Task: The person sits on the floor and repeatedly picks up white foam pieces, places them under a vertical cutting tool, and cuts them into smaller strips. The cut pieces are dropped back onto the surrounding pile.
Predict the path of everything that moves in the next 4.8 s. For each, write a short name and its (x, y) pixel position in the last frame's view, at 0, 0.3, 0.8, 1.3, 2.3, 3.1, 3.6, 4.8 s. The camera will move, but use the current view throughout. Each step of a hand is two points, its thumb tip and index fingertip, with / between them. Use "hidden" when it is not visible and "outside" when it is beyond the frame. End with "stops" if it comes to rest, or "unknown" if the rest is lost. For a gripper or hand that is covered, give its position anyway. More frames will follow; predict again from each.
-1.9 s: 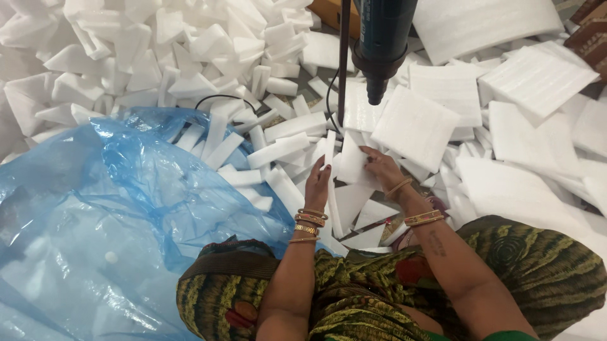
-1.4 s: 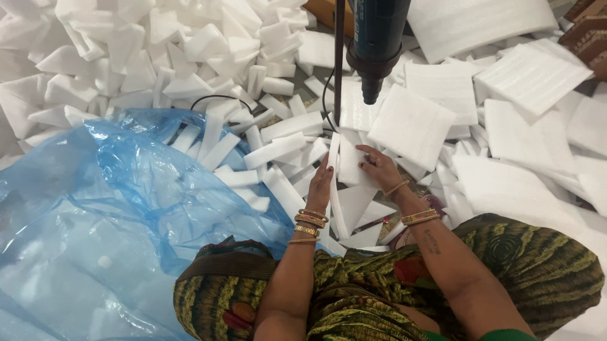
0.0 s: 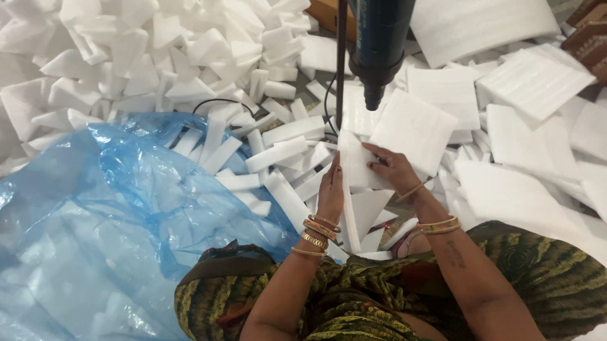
white foam strip: (347, 194) (340, 197) (333, 194) (347, 206) (371, 200) (375, 184) (365, 143) (366, 202)
white foam triangle: (361, 167) (352, 169) (355, 174) (333, 176) (351, 199) (353, 181) (347, 135) (347, 200)
left hand: (339, 170)/(340, 154) (332, 175)/(330, 158) (336, 178)/(331, 159) (336, 186)/(355, 181) (349, 191)/(342, 167) (352, 169)/(347, 146) (345, 115)/(343, 93) (347, 188)/(342, 162)
right hand: (369, 167)/(363, 146) (360, 171)/(354, 150) (366, 159)/(357, 147) (371, 158)/(357, 148) (362, 165)/(354, 164) (374, 141)/(356, 146) (356, 114)/(356, 106) (359, 170)/(349, 153)

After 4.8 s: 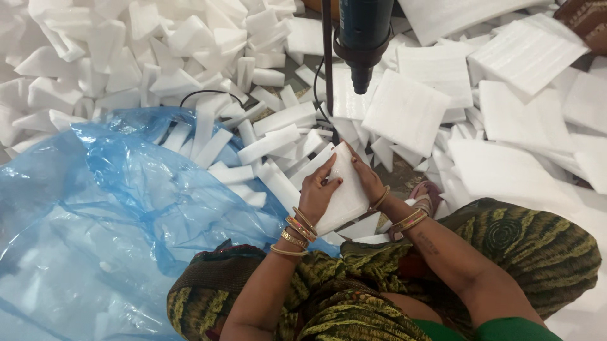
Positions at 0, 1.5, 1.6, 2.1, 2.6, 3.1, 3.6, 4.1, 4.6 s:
white foam strip: (361, 194) (326, 180) (326, 179) (358, 177) (362, 180) (370, 167) (364, 122) (360, 182) (355, 192)
white foam triangle: (342, 192) (311, 171) (308, 172) (337, 181) (342, 182) (348, 170) (341, 125) (343, 179) (337, 188)
left hand: (341, 181)/(335, 154) (295, 156)/(300, 136) (303, 159)/(289, 136) (334, 178)/(321, 146) (341, 182)/(326, 150) (350, 165)/(340, 133) (339, 111)/(333, 84) (341, 174)/(333, 147) (336, 185)/(329, 153)
right hand: (353, 161)/(343, 144) (333, 179)/(319, 173) (333, 194)/(319, 177) (356, 150)/(345, 143) (355, 154)/(343, 147) (380, 133)/(354, 130) (377, 85)/(348, 85) (356, 149)/(342, 135) (351, 160)/(336, 142)

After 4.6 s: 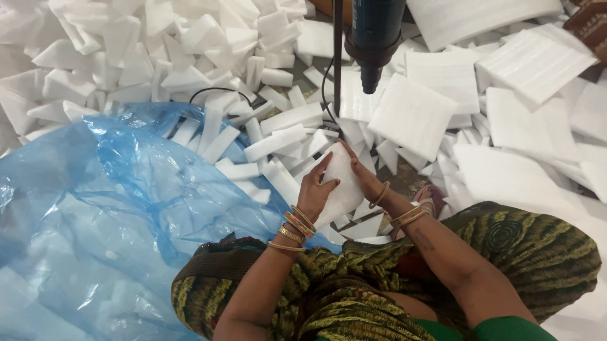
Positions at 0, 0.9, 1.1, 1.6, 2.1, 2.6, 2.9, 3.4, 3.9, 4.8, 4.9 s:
white foam strip: (357, 191) (359, 195) (360, 196) (343, 170) (341, 173) (357, 162) (367, 154) (367, 146) (346, 148) (339, 160) (339, 159)
white foam triangle: (340, 187) (343, 190) (343, 191) (337, 169) (339, 171) (359, 159) (370, 150) (369, 142) (347, 141) (337, 148) (338, 145)
left hand: (339, 183)/(332, 152) (343, 184)/(339, 156) (340, 178)/(342, 155) (295, 157)/(288, 142) (304, 152)/(301, 138) (332, 124)/(337, 119) (348, 114)/(343, 102) (349, 106)/(343, 86) (324, 138)/(306, 112) (294, 153)/(302, 132) (295, 153)/(307, 133)
right hand: (354, 159)/(340, 142) (357, 155)/(337, 141) (349, 159)/(339, 141) (370, 148)/(369, 135) (375, 162)/(372, 156) (390, 167)/(383, 157) (396, 164)/(392, 155) (398, 156)/(396, 148) (371, 170)/(369, 157) (365, 179)/(377, 150) (368, 175)/(377, 151)

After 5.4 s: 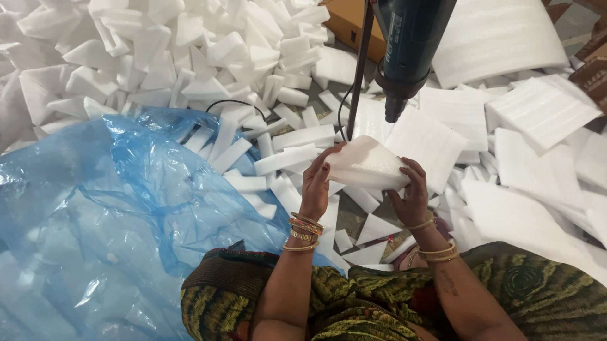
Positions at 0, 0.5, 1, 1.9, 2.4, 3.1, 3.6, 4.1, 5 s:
white foam strip: (366, 172) (373, 171) (388, 158) (354, 176) (353, 171) (343, 170) (342, 179) (258, 56) hidden
white foam triangle: (366, 155) (376, 158) (395, 153) (355, 164) (354, 158) (344, 162) (342, 169) (258, 53) hidden
left hand: (328, 163)/(339, 149) (353, 165)/(358, 148) (373, 125)/(373, 121) (330, 162)/(325, 153) (324, 161)/(320, 144) (308, 158)/(308, 149) (314, 166)/(312, 165) (253, 92)/(234, 79) (302, 205)/(285, 199)
right hand: (384, 189)/(401, 168) (385, 192)/(397, 166) (391, 186)/(409, 165) (374, 196)/(382, 167) (378, 190)/(386, 160) (380, 175)/(380, 161) (382, 174)/(378, 165) (375, 194)/(374, 191) (371, 232)/(372, 222)

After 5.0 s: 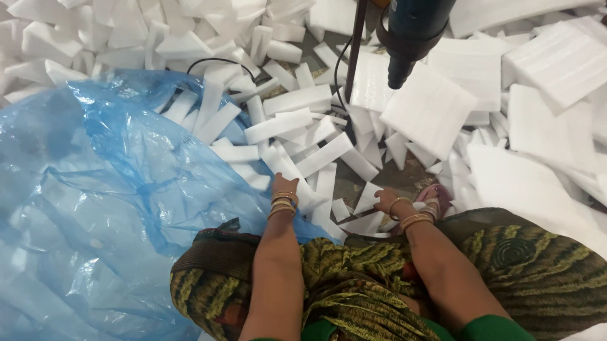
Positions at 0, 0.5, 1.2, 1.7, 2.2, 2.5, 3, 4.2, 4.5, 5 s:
white foam strip: (291, 179) (292, 174) (308, 155) (307, 152) (337, 165) (338, 176) (327, 175) (333, 171) (338, 170) (355, 170)
white foam triangle: hidden hidden hidden hidden hidden hidden hidden hidden (416, 150) (363, 163)
large white foam sheet: (528, 188) (528, 188) (511, 175) (577, 214) outside stops
left hand: (298, 180)/(280, 174) (304, 186)/(273, 170) (311, 172)/(295, 160) (309, 167)/(293, 156) (339, 181)/(324, 165) (339, 186)/(324, 170) (313, 167)/(309, 163) (326, 165)/(322, 158) (334, 166)/(327, 156) (350, 170)/(339, 147)
right hand: (371, 206)/(372, 194) (378, 177)/(385, 166) (436, 171)/(439, 164) (495, 181)/(519, 174) (473, 190)/(490, 207) (448, 172)/(463, 189) (435, 158)/(436, 169) (424, 187)/(435, 186) (422, 165)/(425, 139) (377, 166)/(370, 161)

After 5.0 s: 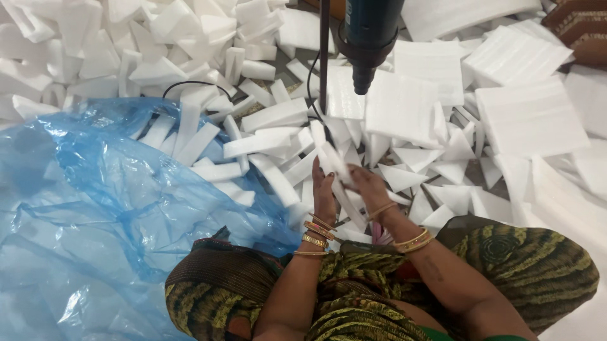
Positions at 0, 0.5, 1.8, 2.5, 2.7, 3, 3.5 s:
white foam strip: (332, 175) (338, 178) (330, 188) (353, 147) (360, 142) (350, 179) (338, 186)
white foam triangle: (341, 169) (350, 176) (351, 167) (369, 135) (374, 115) (372, 153) (358, 161)
left hand: (329, 176)/(317, 155) (340, 178)/(335, 157) (328, 181)/(322, 152) (344, 122)/(356, 113) (356, 117)/(356, 103) (343, 157)/(339, 136) (336, 171)/(328, 149)
right hand: (354, 170)/(348, 166) (360, 154)/(345, 166) (362, 168)/(353, 146) (373, 125)/(366, 108) (383, 114)/(376, 96) (376, 149)/(369, 127) (362, 160)/(357, 135)

